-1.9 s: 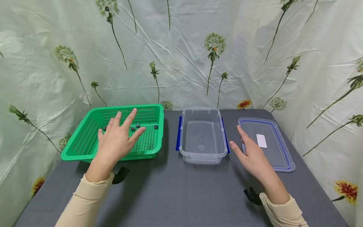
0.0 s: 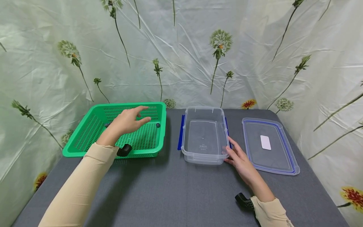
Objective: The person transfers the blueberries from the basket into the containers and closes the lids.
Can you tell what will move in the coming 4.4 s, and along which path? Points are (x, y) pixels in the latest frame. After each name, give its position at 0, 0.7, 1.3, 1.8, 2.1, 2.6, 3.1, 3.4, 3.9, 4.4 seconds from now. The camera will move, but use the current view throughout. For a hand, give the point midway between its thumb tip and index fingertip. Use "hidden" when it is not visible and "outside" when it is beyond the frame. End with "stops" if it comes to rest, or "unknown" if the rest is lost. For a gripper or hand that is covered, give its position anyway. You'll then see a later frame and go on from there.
blueberry: (158, 125) (158, 125) (158, 125) (158, 125) (158, 125) (158, 125) (158, 121) (158, 117) (162, 109) (174, 101)
left hand: (148, 113) (153, 114) (155, 122) (157, 124) (157, 125) (157, 125) (157, 121) (156, 117) (160, 108) (172, 101)

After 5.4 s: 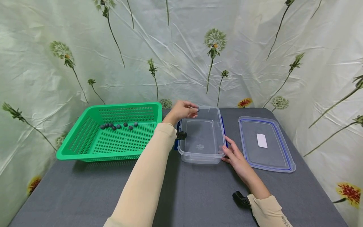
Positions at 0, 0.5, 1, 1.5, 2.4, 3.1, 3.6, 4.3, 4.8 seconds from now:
blueberry: (198, 110) (204, 116) (206, 121) (211, 119) stops
left hand: (196, 109) (203, 114) (205, 121) (204, 118) (192, 103) (165, 94) (150, 102) (138, 116) (134, 120)

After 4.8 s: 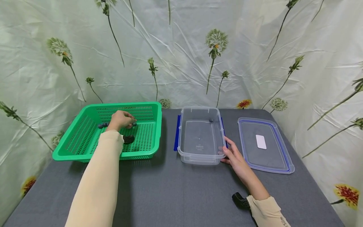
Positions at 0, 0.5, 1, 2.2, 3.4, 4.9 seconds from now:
blueberry: (134, 124) (134, 124) (135, 124) (139, 120) (148, 108) (188, 108)
left hand: (133, 120) (132, 123) (134, 125) (137, 120) (146, 107) (187, 108)

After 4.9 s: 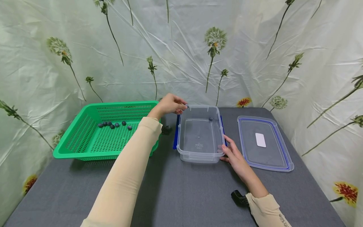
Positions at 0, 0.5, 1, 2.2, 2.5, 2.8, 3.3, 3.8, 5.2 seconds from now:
blueberry: (187, 107) (191, 112) (191, 118) stops
left hand: (186, 106) (190, 112) (190, 112) (157, 101) (142, 102) (134, 110) (128, 120) (128, 125) (128, 128)

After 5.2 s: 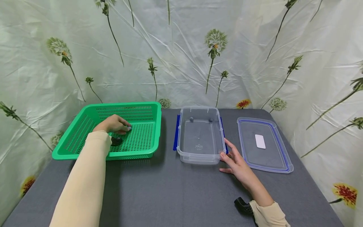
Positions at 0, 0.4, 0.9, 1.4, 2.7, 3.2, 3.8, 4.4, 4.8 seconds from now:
blueberry: (129, 128) (130, 128) (130, 129) (133, 124) (152, 105) (161, 104) (176, 104) (194, 112) (202, 117)
left hand: (128, 129) (127, 130) (127, 131) (130, 125) (150, 106) (159, 105) (173, 106) (191, 113) (198, 117)

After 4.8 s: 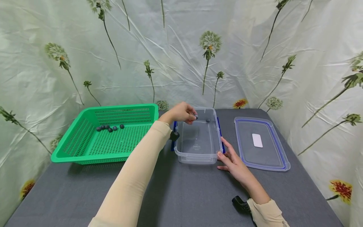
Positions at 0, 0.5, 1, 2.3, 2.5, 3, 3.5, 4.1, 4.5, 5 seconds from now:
left hand: (195, 117) (195, 116) (191, 111) (150, 104) (144, 105) (132, 111) (124, 119) (121, 125) (120, 127) (121, 130)

